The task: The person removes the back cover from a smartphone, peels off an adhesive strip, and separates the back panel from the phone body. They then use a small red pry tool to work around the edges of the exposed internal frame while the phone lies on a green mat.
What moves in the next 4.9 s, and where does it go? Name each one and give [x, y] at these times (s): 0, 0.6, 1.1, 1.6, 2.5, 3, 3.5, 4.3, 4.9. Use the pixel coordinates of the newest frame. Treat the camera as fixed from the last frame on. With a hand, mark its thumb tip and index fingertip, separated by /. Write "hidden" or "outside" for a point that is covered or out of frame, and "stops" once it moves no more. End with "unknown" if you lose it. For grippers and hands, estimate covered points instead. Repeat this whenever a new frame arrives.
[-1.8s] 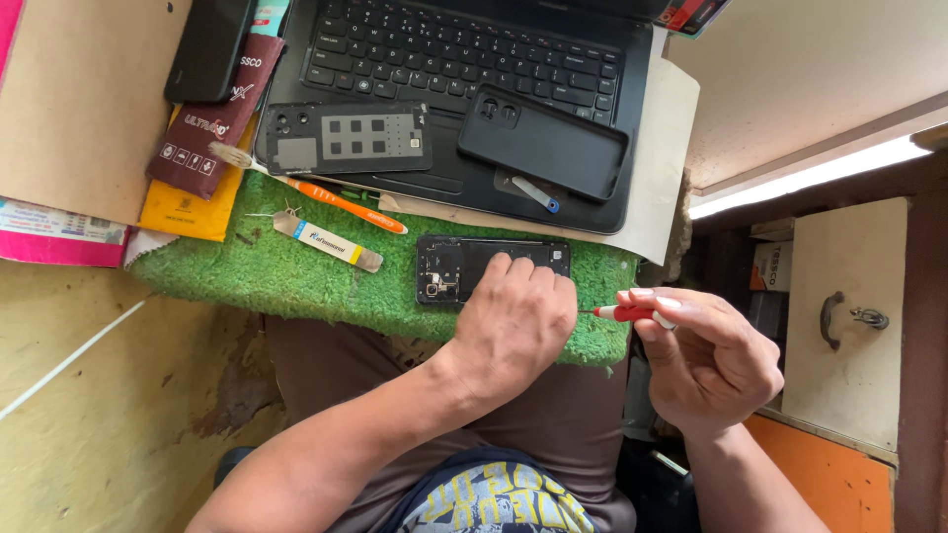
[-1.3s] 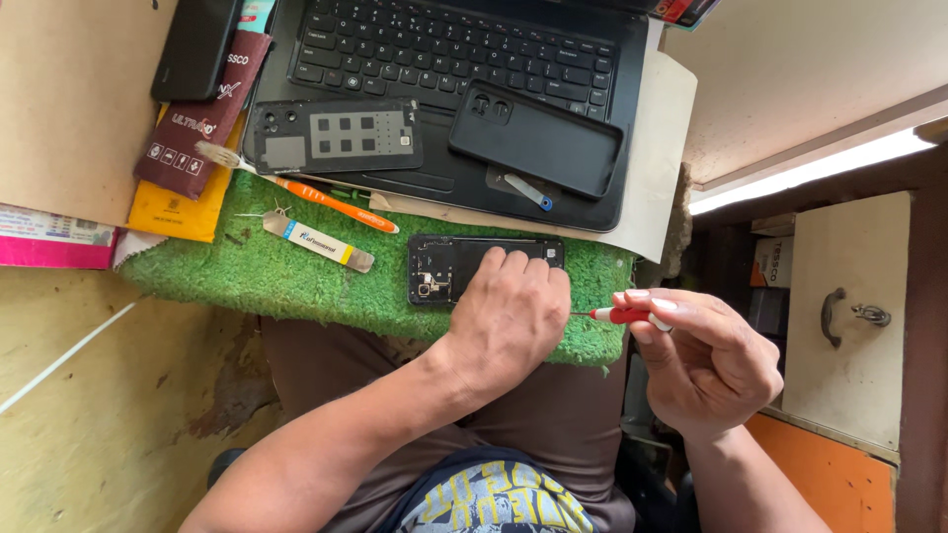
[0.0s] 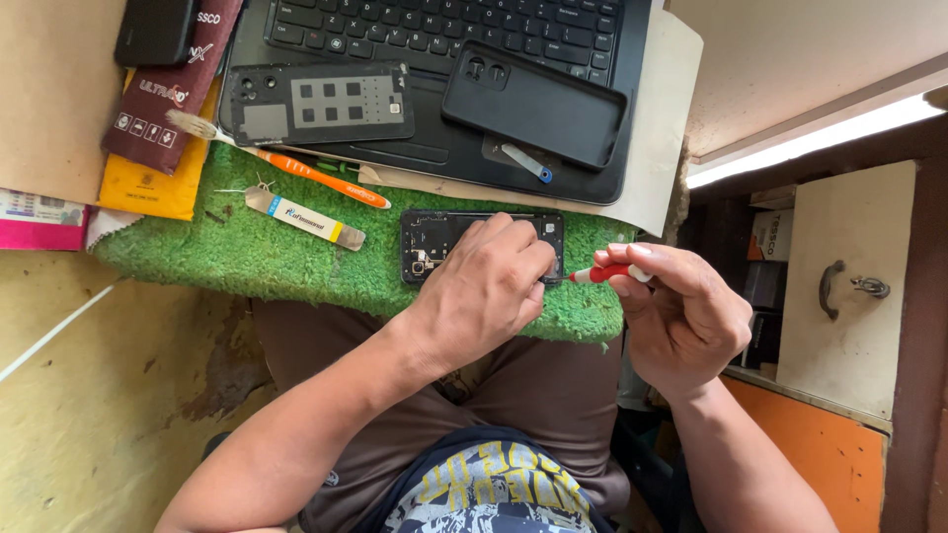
red and white screwdriver: [604, 272] [586, 296] [581, 294] [583, 289] [637, 269] [637, 269] [634, 272] [633, 273] [604, 273]
right hand: [621, 270]/[635, 248] [579, 307]/[596, 282] [579, 307]/[593, 284] [576, 298]/[595, 273] [657, 271]/[681, 253] [654, 270]/[678, 253] [651, 276]/[677, 256] [652, 276]/[676, 255] [613, 272]/[637, 249]

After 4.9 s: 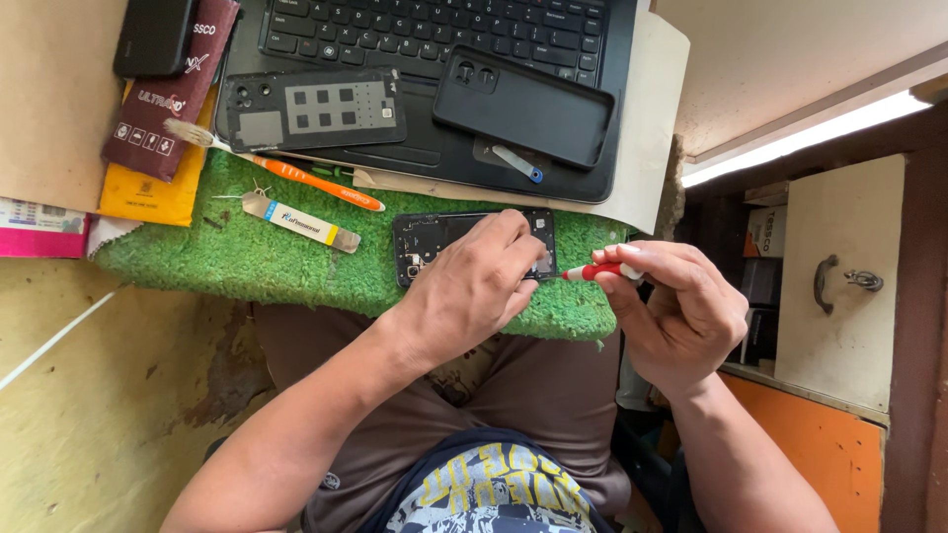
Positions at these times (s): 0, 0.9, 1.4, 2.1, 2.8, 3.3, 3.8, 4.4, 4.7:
red and white screwdriver: [597, 271] [593, 275] [569, 282] [575, 290] [593, 279] [613, 266] [581, 284] [565, 284] [578, 291]
left hand: [531, 287]/[534, 256] [531, 283]/[531, 267] [533, 281]/[532, 267] [539, 275]/[534, 275] [538, 269]/[533, 272] [520, 269]/[515, 252] [494, 290]/[498, 211] [495, 294]/[501, 220] [493, 292]/[500, 224]
right hand: [605, 270]/[628, 246] [603, 274]/[621, 254] [589, 296]/[581, 276] [578, 300]/[589, 282] [599, 286]/[623, 267] [620, 264]/[645, 239] [591, 288]/[598, 271] [592, 301]/[577, 282] [580, 297]/[575, 272]

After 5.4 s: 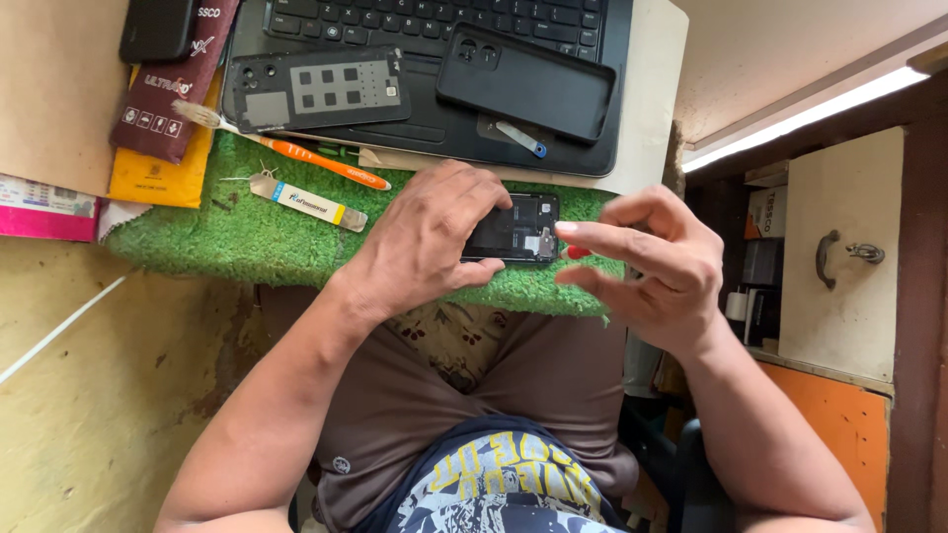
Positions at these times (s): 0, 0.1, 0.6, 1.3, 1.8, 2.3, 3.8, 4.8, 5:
red and white screwdriver: [576, 252] [573, 254] [588, 256] [586, 259] [582, 264] [581, 264] [626, 236] [621, 242] [616, 243]
left hand: [496, 268]/[501, 201] [495, 267]/[501, 203] [534, 271]/[535, 240] [541, 269]/[543, 242] [549, 266]/[546, 254] [545, 260]/[540, 256] [536, 256]/[532, 256] [537, 253]/[535, 257] [541, 251]/[536, 249]
right hand: [568, 265]/[566, 220] [568, 255]/[567, 219] [590, 260]/[588, 235] [578, 263]/[582, 234] [583, 270]/[583, 243] [583, 269]/[586, 247] [638, 239]/[651, 208] [632, 245]/[644, 216] [625, 246]/[639, 212]

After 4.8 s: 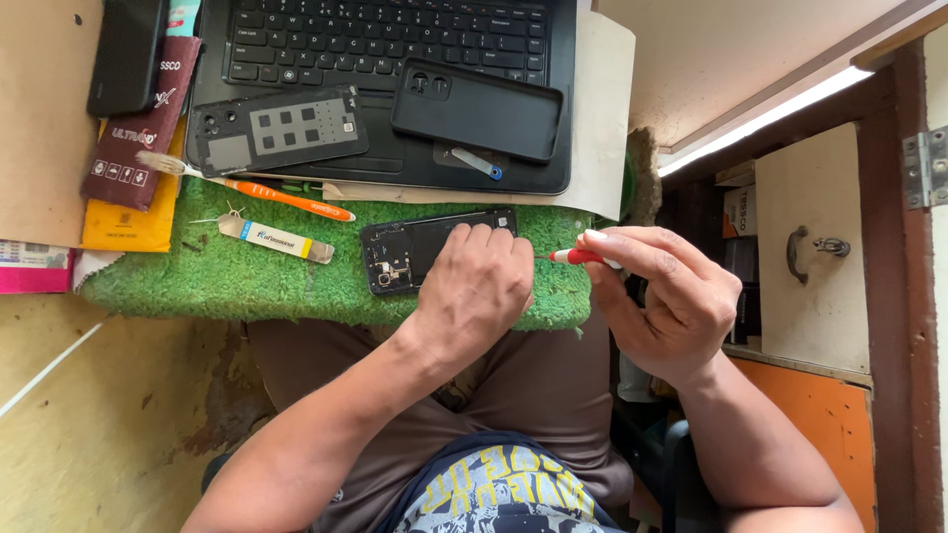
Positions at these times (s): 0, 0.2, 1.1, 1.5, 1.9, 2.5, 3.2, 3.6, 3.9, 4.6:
red and white screwdriver: [581, 256] [576, 257] [562, 258] [535, 266] [539, 269] [554, 267] stops
right hand: [593, 258]/[598, 230] [586, 259]/[594, 227] [570, 257]/[570, 228] [564, 276]/[541, 262] [563, 282]/[540, 272] [582, 277]/[563, 269] stops

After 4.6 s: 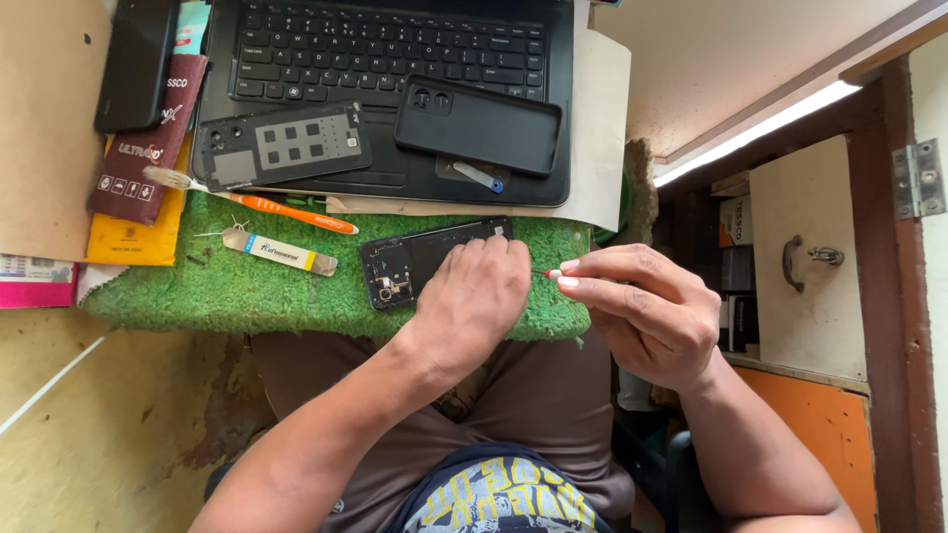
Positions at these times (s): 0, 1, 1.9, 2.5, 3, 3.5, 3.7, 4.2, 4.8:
red and white screwdriver: [552, 274] [553, 275] [552, 277] [553, 278] [556, 275] [561, 271] [565, 271] [578, 253] [559, 245]
left hand: [509, 273]/[506, 273] [513, 278]/[511, 268] [510, 274]/[508, 270] [508, 272]/[507, 270] [509, 284]/[508, 263] [462, 172]/[454, 165] [478, 139]/[469, 127] [483, 179]/[474, 170] [499, 293]/[489, 235]
right hand: [585, 285]/[566, 277] [583, 288]/[566, 279] [583, 290]/[567, 281] [583, 289]/[566, 284] [588, 288]/[572, 279] [592, 281]/[578, 273] [594, 283]/[583, 276] [596, 256]/[597, 234] [573, 240]/[567, 216]

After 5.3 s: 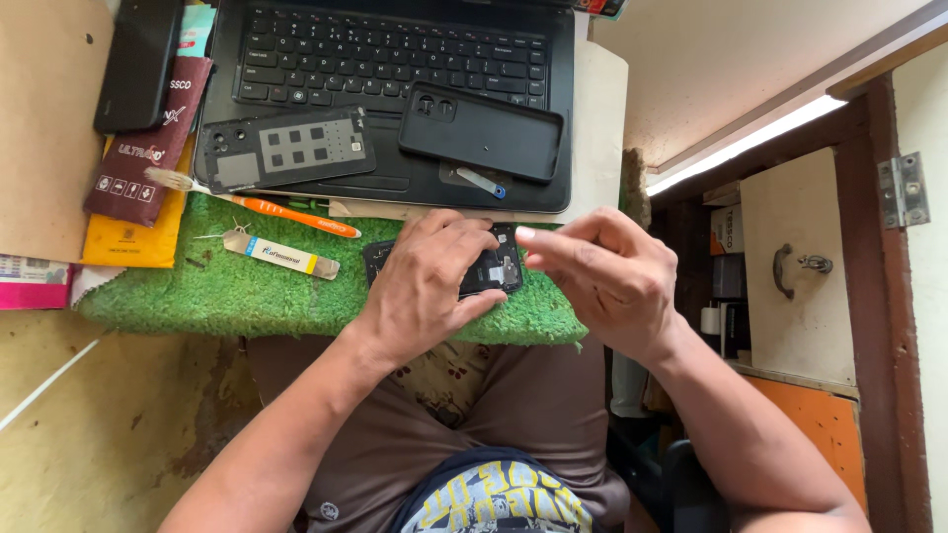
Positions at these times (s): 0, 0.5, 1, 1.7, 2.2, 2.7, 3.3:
left hand: [498, 298]/[492, 242] [500, 299]/[493, 242] [511, 304]/[508, 247] [510, 283]/[510, 257] [508, 277]/[508, 261] [509, 269]/[509, 256] [516, 273]/[521, 251]
right hand: [543, 253]/[526, 228] [531, 250]/[528, 216] [534, 260]/[526, 232] [543, 265]/[532, 229] [529, 277]/[522, 238] [530, 266]/[522, 227] [549, 258]/[543, 227]

